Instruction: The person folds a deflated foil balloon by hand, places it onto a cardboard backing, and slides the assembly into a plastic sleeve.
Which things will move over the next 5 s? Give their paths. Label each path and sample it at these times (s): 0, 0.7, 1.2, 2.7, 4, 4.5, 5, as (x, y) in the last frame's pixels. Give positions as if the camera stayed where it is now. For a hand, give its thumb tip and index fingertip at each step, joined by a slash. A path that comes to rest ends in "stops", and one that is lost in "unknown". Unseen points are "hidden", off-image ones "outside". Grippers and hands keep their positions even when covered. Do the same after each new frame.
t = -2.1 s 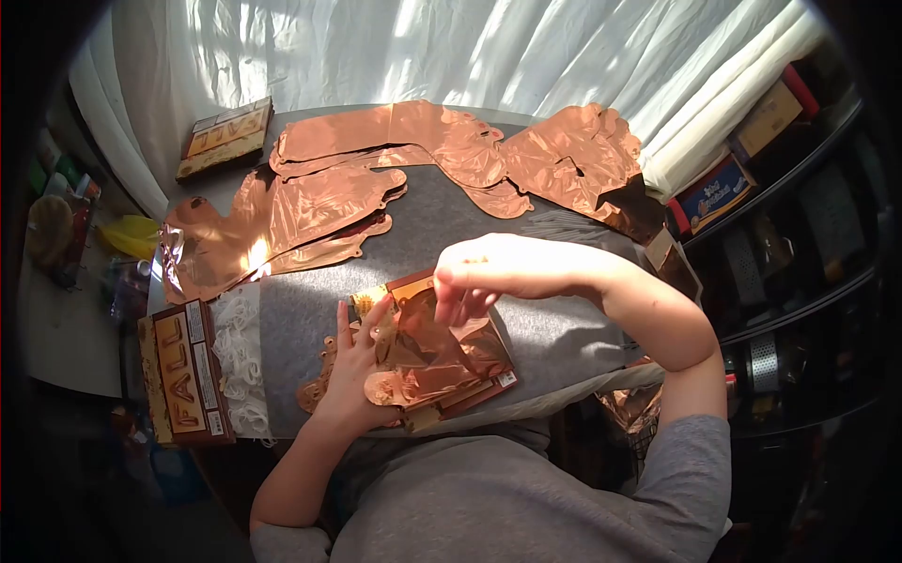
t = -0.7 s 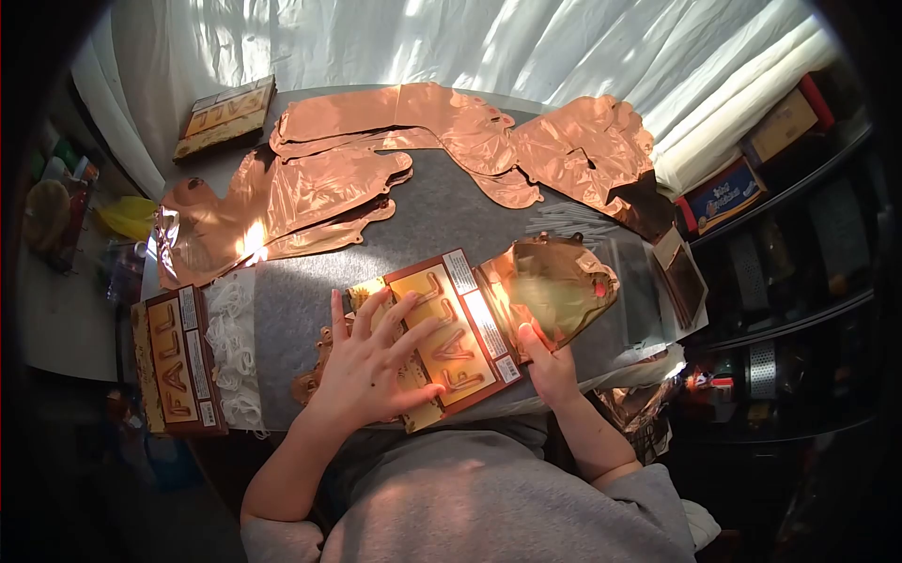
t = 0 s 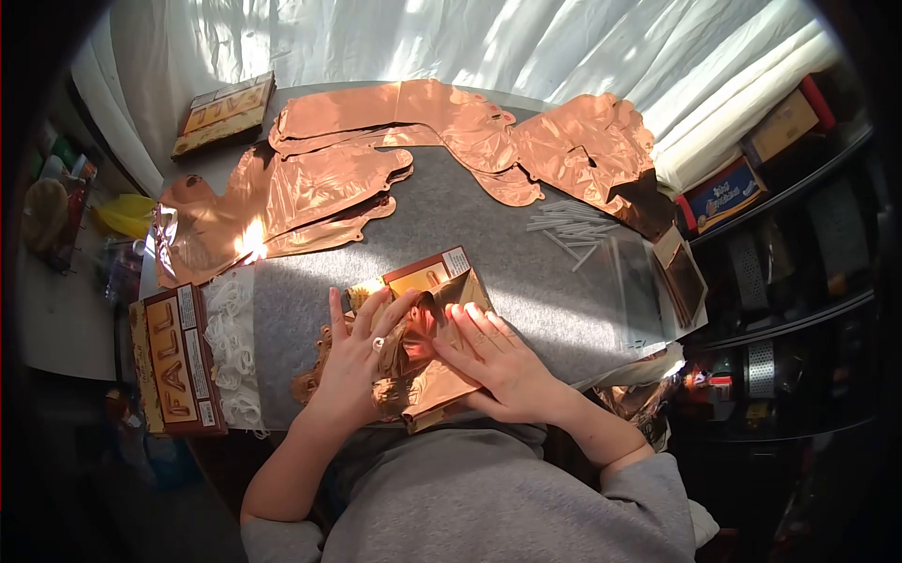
copper foil balloon bundle: (416, 359) (415, 357) (405, 361) (354, 367) (361, 349) (358, 346) (356, 366)
FALL printed cardboard backing: (430, 335) (430, 335) (430, 335) (462, 310) (451, 332) stops
left hand: (417, 385)/(415, 310) (405, 383)/(409, 299) (393, 415)/(418, 416) (423, 414)/(441, 410) (382, 413)/(392, 407) (388, 417)/(395, 411) (332, 460)/(299, 409)
right hand: (471, 379)/(438, 337) (439, 341)/(443, 275) (442, 341)/(441, 275) (528, 282)/(512, 232) (464, 384)/(436, 341) (455, 387)/(421, 349) (453, 389)/(421, 347)

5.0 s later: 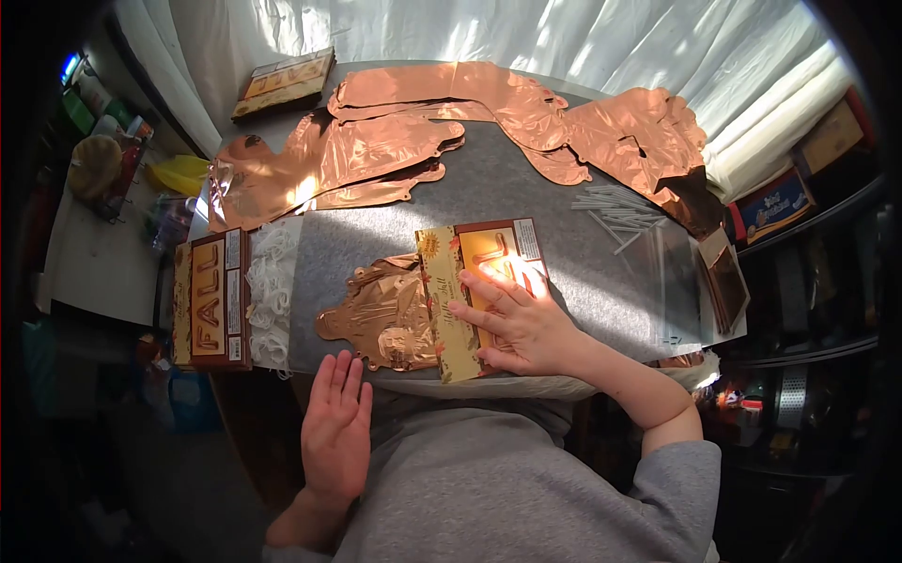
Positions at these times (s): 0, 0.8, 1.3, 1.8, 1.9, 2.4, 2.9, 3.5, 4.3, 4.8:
copper foil balloon bundle: (386, 314) (385, 313) (395, 312) (415, 302) (403, 302) (431, 311) (480, 298) (487, 299) (489, 324) (507, 335)
FALL printed cardboard backing: (482, 296) (483, 295) (483, 295) (483, 295) (483, 295) (483, 295) (483, 295) (501, 311) (608, 316) (608, 316)
left hand: (344, 400)/(324, 352) (385, 388)/(378, 350) (426, 368)/(389, 325) (441, 352)/(427, 318) (431, 348)/(421, 320) (446, 354)/(434, 307) (451, 321)/(446, 273) (474, 334)/(467, 262) (479, 376)/(456, 303) (445, 317)/(460, 292)
right hand: (480, 353)/(453, 306) (481, 353)/(454, 307) (480, 355)/(452, 309) (482, 355)/(453, 309) (483, 353)/(453, 307) (486, 349)/(456, 308) (486, 355)/(513, 330) (492, 374)/(500, 317) (488, 392)/(475, 370) (561, 326)/(557, 310)

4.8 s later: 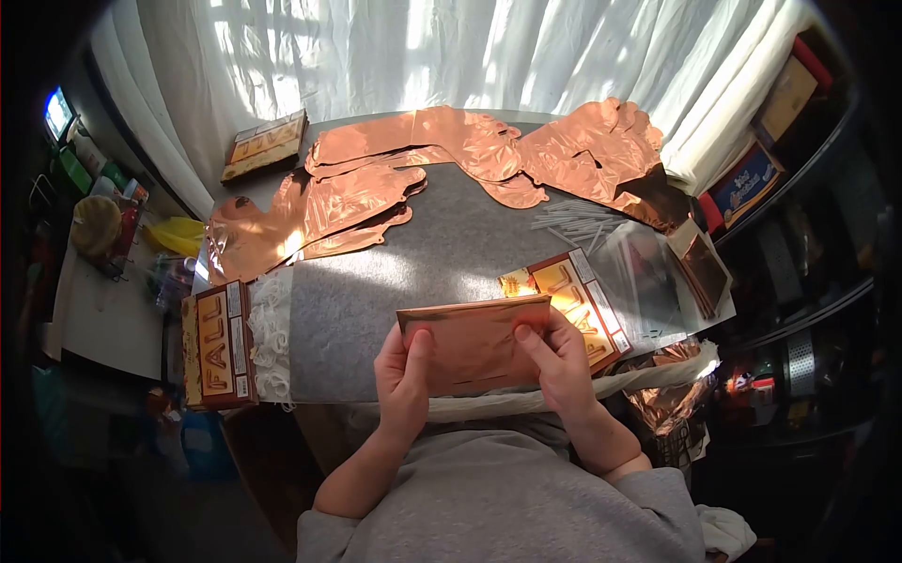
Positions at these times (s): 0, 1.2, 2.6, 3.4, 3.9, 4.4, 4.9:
copper foil balloon bundle: (474, 345) (464, 354) (732, 325) (706, 307) (656, 270) (654, 280) (652, 299)
FALL printed cardboard backing: (567, 315) (567, 315) (553, 336) (467, 330) stops
white string bundle: hidden hidden hidden hidden hidden (306, 329) (439, 295)
left hand: (415, 334)/(427, 312) (396, 340)/(414, 339) (528, 395)/(558, 369) (494, 290)/(506, 250) (288, 393)/(274, 375) (308, 338)/(307, 334) (376, 283)/(380, 275)
right hand: (519, 330)/(514, 316) (525, 312)/(502, 308) (719, 338)/(714, 347) (697, 322)/(687, 329) (653, 279)/(642, 276) (663, 291)/(650, 277) (657, 311)/(651, 300)

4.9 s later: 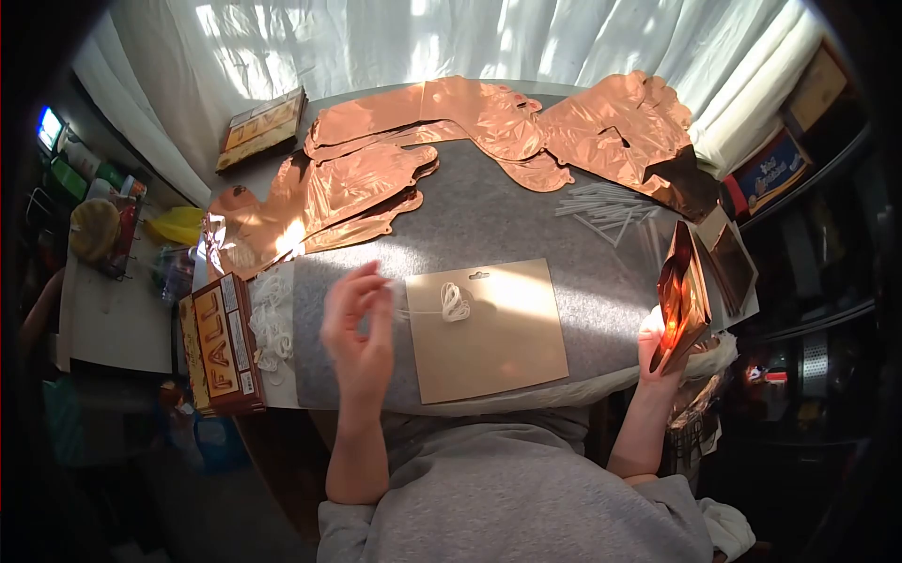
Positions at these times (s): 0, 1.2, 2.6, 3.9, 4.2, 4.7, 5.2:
copper foil balloon bundle: (682, 298) (547, 332) (489, 335) (493, 334) (494, 358) (495, 355) (499, 365)
FALL printed cardboard backing: (486, 332) (486, 332) (486, 332) (486, 332) (486, 332) (480, 343) (489, 350)
white string bundle: (454, 301) (492, 342) hidden hidden hidden hidden hidden
left hand: (381, 287)/(387, 277) (443, 340)/(450, 318) (486, 346)/(459, 292) unknown
right hand: (687, 312)/(681, 300) (589, 284)/(573, 287) (494, 346)/(499, 291) (504, 338)/(528, 277) (502, 357)/(529, 297) (509, 351)/(532, 297) (671, 311)/(679, 300)

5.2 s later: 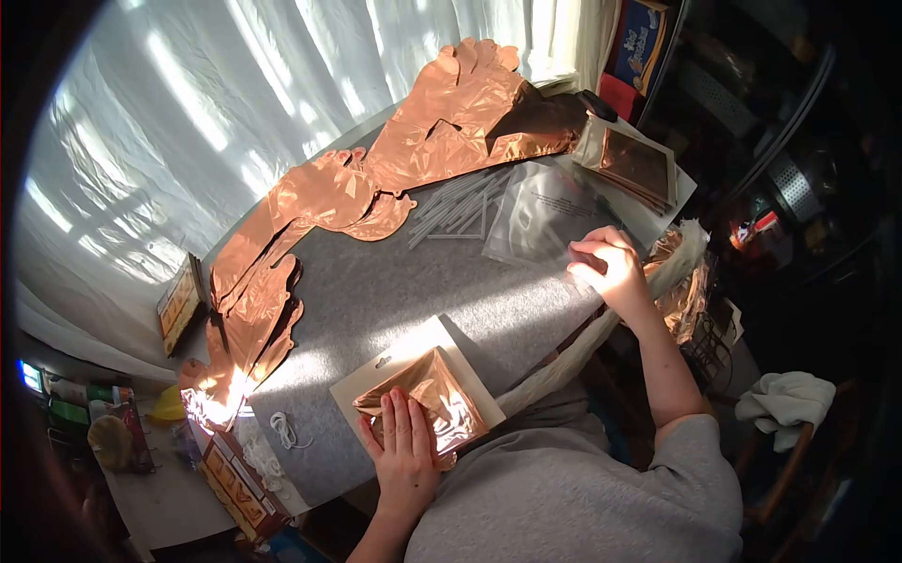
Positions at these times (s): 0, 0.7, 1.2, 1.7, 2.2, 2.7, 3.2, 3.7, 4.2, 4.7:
copper foil balloon bundle: (427, 408) (425, 446) (448, 468) (450, 469) (433, 459) (436, 454) (435, 451) (435, 452) (438, 446) (439, 439)
FALL printed cardboard backing: (419, 397) (420, 436) (439, 457) (440, 459) (422, 450) (425, 445) (425, 442) (426, 444) (426, 436) (429, 430)
clear plastic sleeve: (543, 222) (483, 327) (391, 335) (392, 337) (394, 339) (396, 338) (404, 348) (410, 358) (410, 351) (408, 348)
left hand: (426, 438)/(408, 403) (432, 458)/(405, 430) (430, 489)/(430, 455) (432, 490)/(434, 459) (422, 483)/(424, 446) (426, 479)/(425, 445) (426, 475)/(425, 440) (424, 477)/(429, 438) (426, 472)/(432, 432) (427, 465)/(437, 428)
right hand: (577, 262)/(580, 245) (527, 330)/(523, 314) (442, 387)/(425, 369) (444, 381)/(430, 371) (457, 383)/(430, 377) (479, 387)/(460, 382) (474, 404)/(448, 399) (474, 412)/(464, 410) (442, 412)/(406, 388) (439, 402)/(400, 382)

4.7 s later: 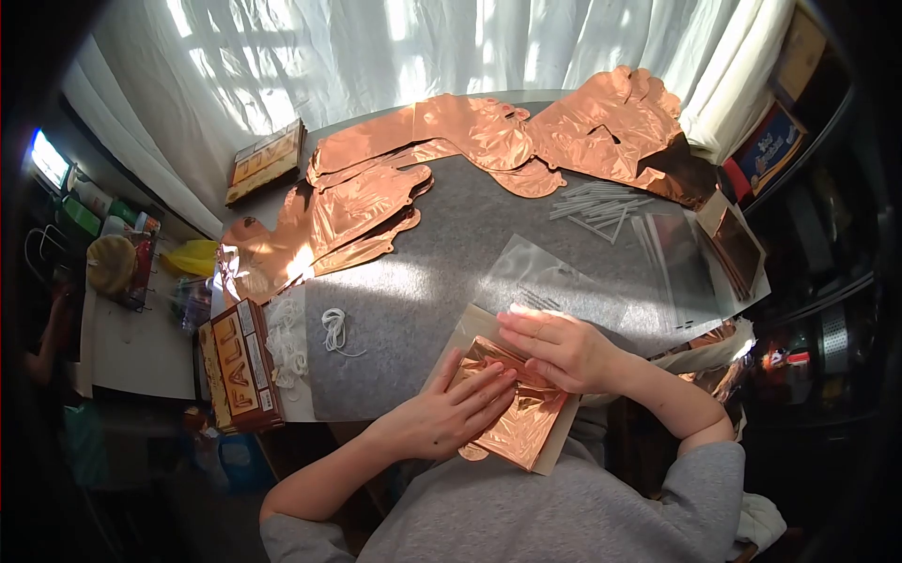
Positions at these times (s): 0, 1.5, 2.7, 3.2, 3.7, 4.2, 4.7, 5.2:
copper foil balloon bundle: (510, 403) (503, 383) (499, 343) (486, 340) (485, 350) (478, 344) (469, 344) (471, 344)
FALL printed cardboard backing: (505, 390) (506, 367) (499, 327) (486, 325) (485, 334) (481, 330) (465, 330) (462, 334)
clear plastic sleeve: (538, 303) (513, 340) (499, 330) (486, 326) (485, 336) (481, 331) (465, 330) (462, 334)
left hand: (481, 424)/(510, 391) (484, 430)/(508, 418) (446, 356)/(439, 336) (434, 351)/(425, 329) (389, 343)/(404, 332) (396, 339)/(408, 335) (406, 320)/(354, 276) (464, 359)/(450, 308)
right hand: (529, 367)/(504, 333) (522, 372)/(483, 336) (578, 315)/(618, 240) (553, 318)/(552, 303) (602, 299)/(577, 297) (598, 300)/(575, 300) (529, 379)/(547, 298) (524, 387)/(525, 336)

